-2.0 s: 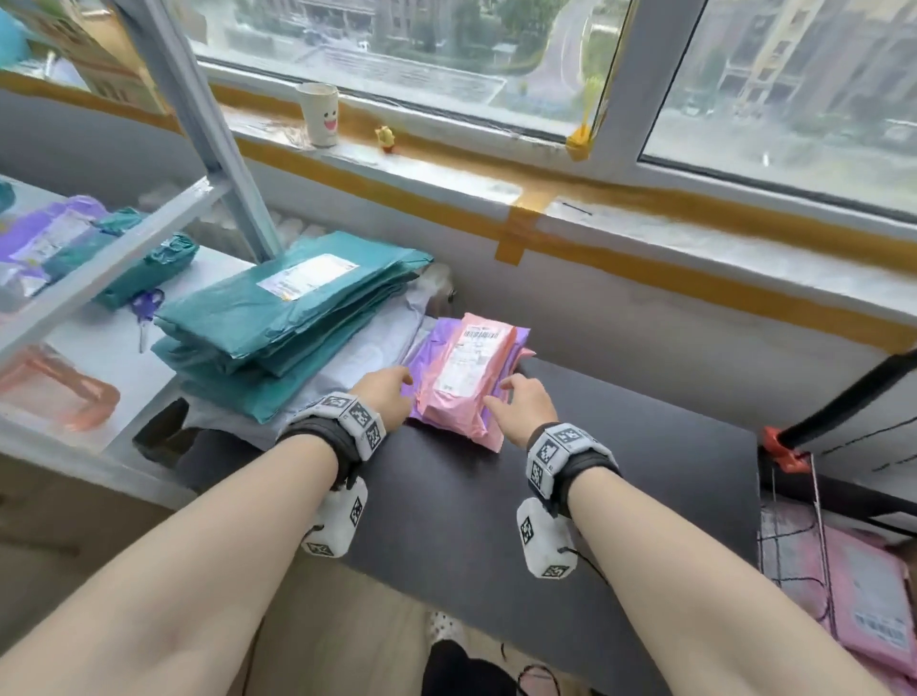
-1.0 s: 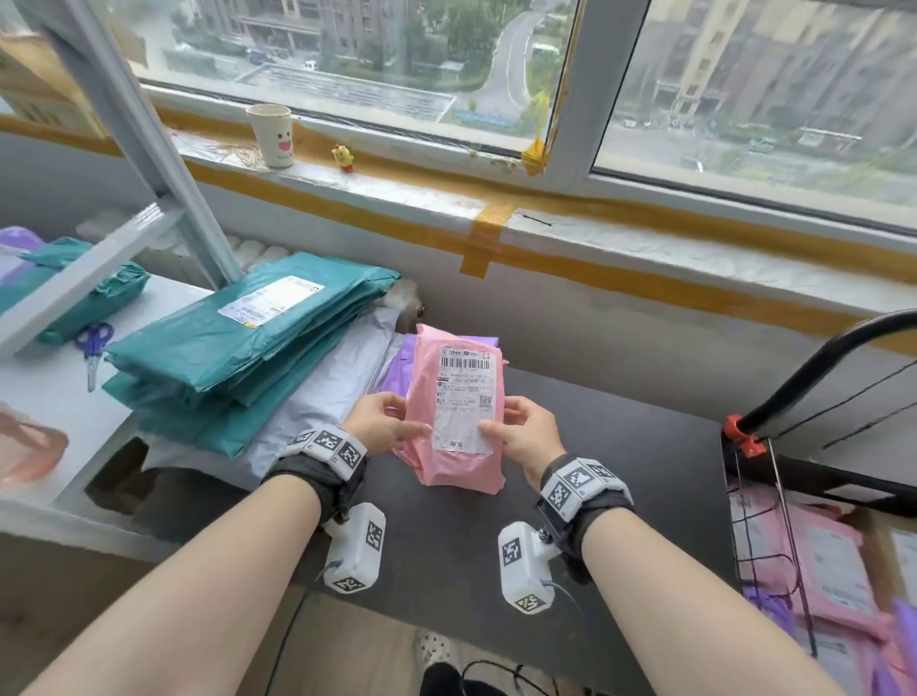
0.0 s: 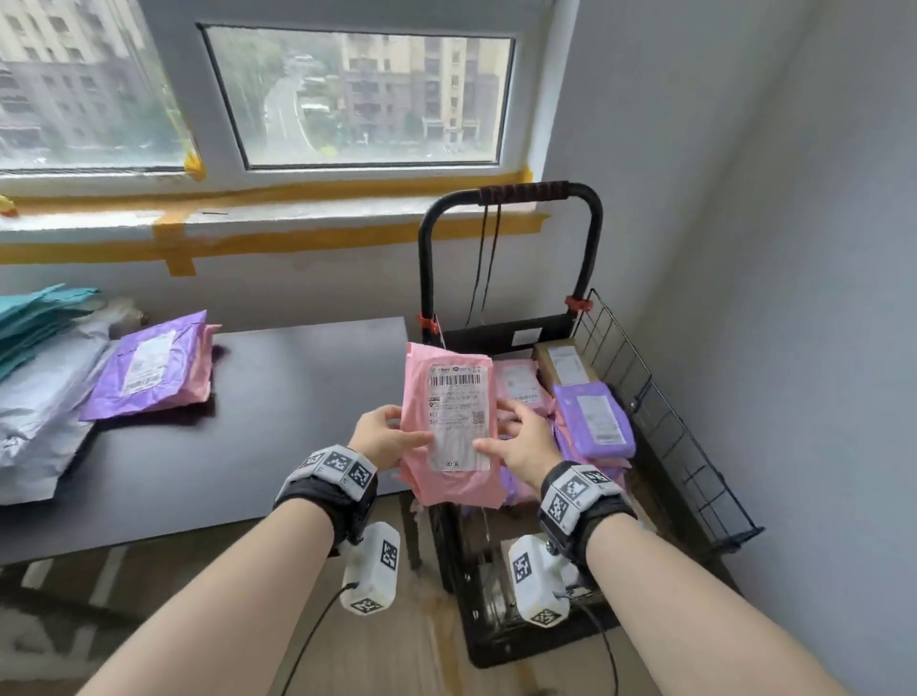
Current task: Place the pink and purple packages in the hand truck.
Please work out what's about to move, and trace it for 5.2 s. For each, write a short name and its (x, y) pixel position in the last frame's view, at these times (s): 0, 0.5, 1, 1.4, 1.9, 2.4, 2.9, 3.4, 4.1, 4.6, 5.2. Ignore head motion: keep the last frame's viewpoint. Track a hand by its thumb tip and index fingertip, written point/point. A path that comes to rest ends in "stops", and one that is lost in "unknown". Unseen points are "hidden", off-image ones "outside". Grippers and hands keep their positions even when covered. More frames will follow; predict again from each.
pink mailer package: (454, 425) (557, 415) (548, 440) (541, 439) stops
flat purple mailer package: (146, 366) (146, 366) (146, 366) (146, 366) (146, 366) (146, 366) (146, 366) (146, 366) (146, 366) (146, 366) (170, 373)
left hand: (434, 437)/(419, 419) (545, 424)/(527, 415) (533, 447)/(521, 444) (520, 449)/(513, 447) (512, 438)/(508, 430) (519, 432)/(520, 423) (518, 437)/(517, 431) (326, 505)/(331, 487) outside/(26, 504) (47, 398)/(63, 393) (97, 381)/(105, 369)
right hand: (473, 445)/(492, 405) (578, 433)/(579, 414) (570, 450)/(567, 436) (569, 441)/(558, 422) (555, 458)/(541, 430) (568, 439)/(554, 416) (574, 437)/(557, 426) (417, 470)/(397, 448) (133, 470)/(142, 450) (143, 388)/(149, 379) (169, 361)/(189, 334)

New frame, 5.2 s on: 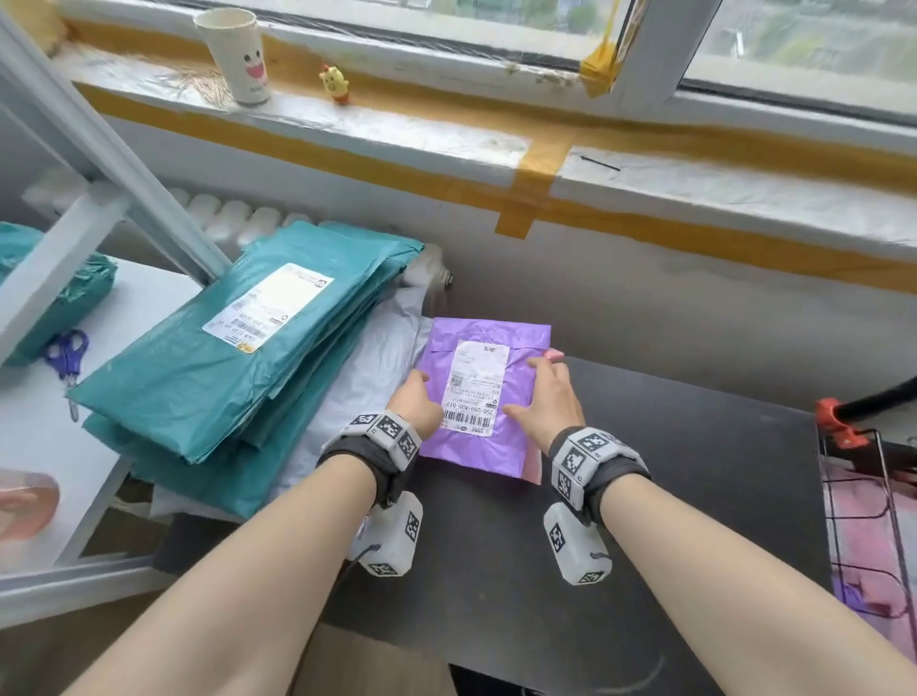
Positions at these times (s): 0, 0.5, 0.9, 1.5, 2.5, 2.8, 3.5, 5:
flat purple mailer package: (480, 392) (488, 404) (535, 496) outside outside outside (907, 553) (908, 548)
left hand: (424, 410)/(423, 377) (436, 403)/(440, 390) (462, 503)/(473, 468) outside outside outside (870, 545)/(856, 514) outside
right hand: (505, 407)/(527, 364) (535, 423)/(552, 381) (600, 534)/(605, 471) outside outside outside outside outside

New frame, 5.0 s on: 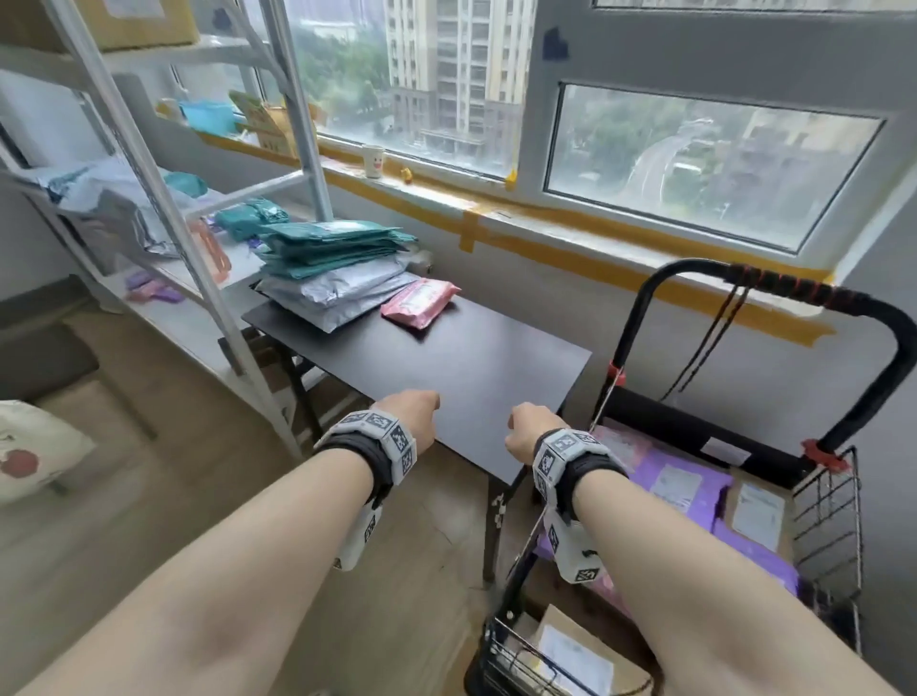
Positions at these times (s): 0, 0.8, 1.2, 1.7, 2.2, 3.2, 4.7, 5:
pink mailer with yellow-marked label: (420, 301) (420, 301) (420, 301) (422, 314) (417, 314) (542, 498) (626, 467) (623, 461)
left hand: (425, 415)/(439, 400) (352, 303)/(361, 303) (394, 299)/(404, 293) (395, 311)/(393, 306) (390, 309)/(389, 305) (503, 472)/(522, 448) (605, 480)/(601, 466) (605, 491)/(603, 478)
right hand: (518, 436)/(514, 431) (405, 319)/(410, 321) (419, 303)/(444, 302) (425, 314)/(431, 310) (421, 321)/(435, 313) (548, 555)/(603, 515) (644, 498)/(650, 484) (636, 494)/(640, 480)

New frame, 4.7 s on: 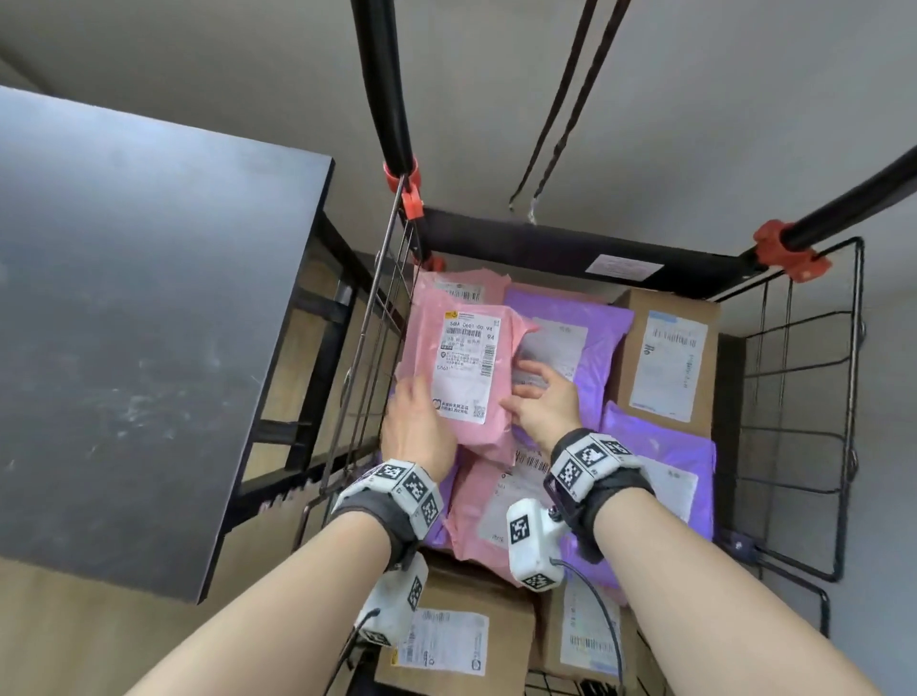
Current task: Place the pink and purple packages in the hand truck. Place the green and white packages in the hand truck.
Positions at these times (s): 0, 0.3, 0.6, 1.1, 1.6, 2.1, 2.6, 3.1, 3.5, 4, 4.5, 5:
left hand: (432, 415)/(426, 379) (437, 427)/(437, 391) (434, 451)/(437, 424) (384, 649)/(413, 601) unknown
right hand: (502, 406)/(512, 370) (491, 397)/(498, 362) (503, 403)/(501, 366) (547, 587)/(521, 520) outside outside outside outside outside outside outside outside

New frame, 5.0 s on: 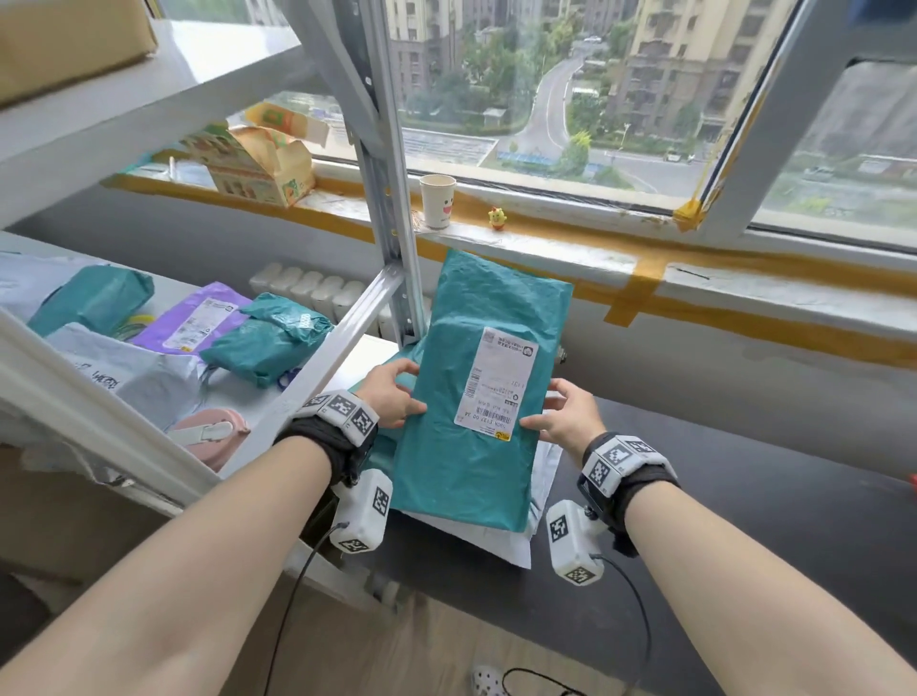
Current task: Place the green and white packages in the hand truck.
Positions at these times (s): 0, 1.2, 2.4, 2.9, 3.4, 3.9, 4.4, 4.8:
long green mailer package: (479, 390) outside outside outside outside outside stops
left hand: (423, 408)/(425, 382) outside outside outside outside outside outside (659, 485)/(647, 466)
right hand: (523, 425)/(528, 393) outside outside outside outside outside outside (767, 522)/(758, 488)

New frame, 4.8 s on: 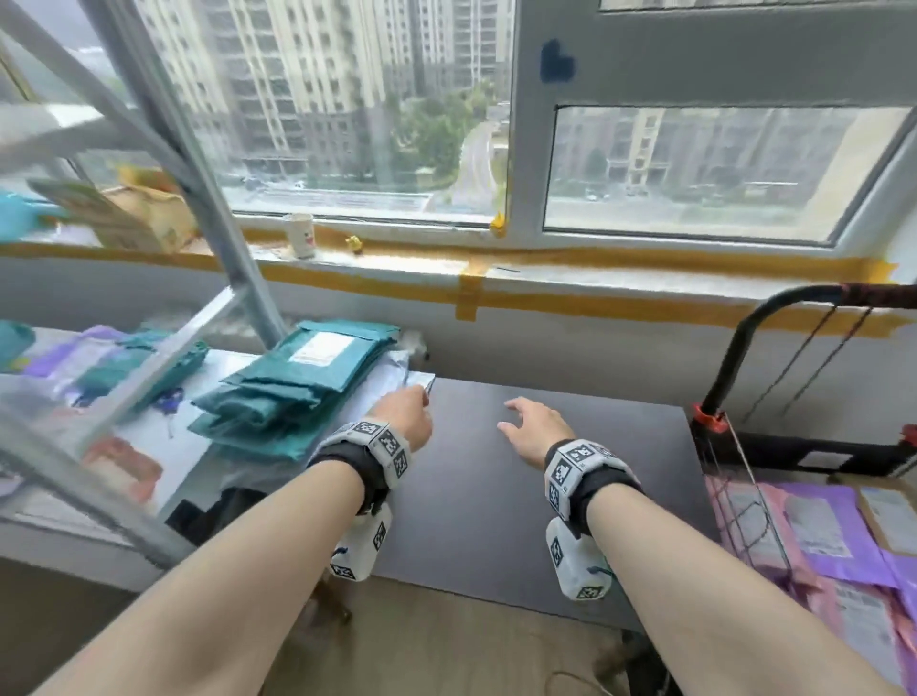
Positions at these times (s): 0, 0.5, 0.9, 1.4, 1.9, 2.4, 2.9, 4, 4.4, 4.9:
small green mailer package: (318, 356) (318, 356) (321, 357) (324, 352) (403, 381) (686, 526) outside outside stops
left hand: (423, 407)/(424, 398) (257, 360)/(267, 352) (270, 358)/(266, 357) (277, 356)/(280, 354) (352, 370)/(352, 375) (626, 501)/(631, 473) (886, 629)/(890, 596) outside outside (821, 569)/(822, 576)
right hand: (502, 421)/(507, 403) (347, 368)/(363, 360) (338, 368)/(356, 361) (341, 373)/(362, 353) (411, 426)/(446, 404) (688, 600)/(742, 591) outside outside outside (891, 632)/(885, 647)

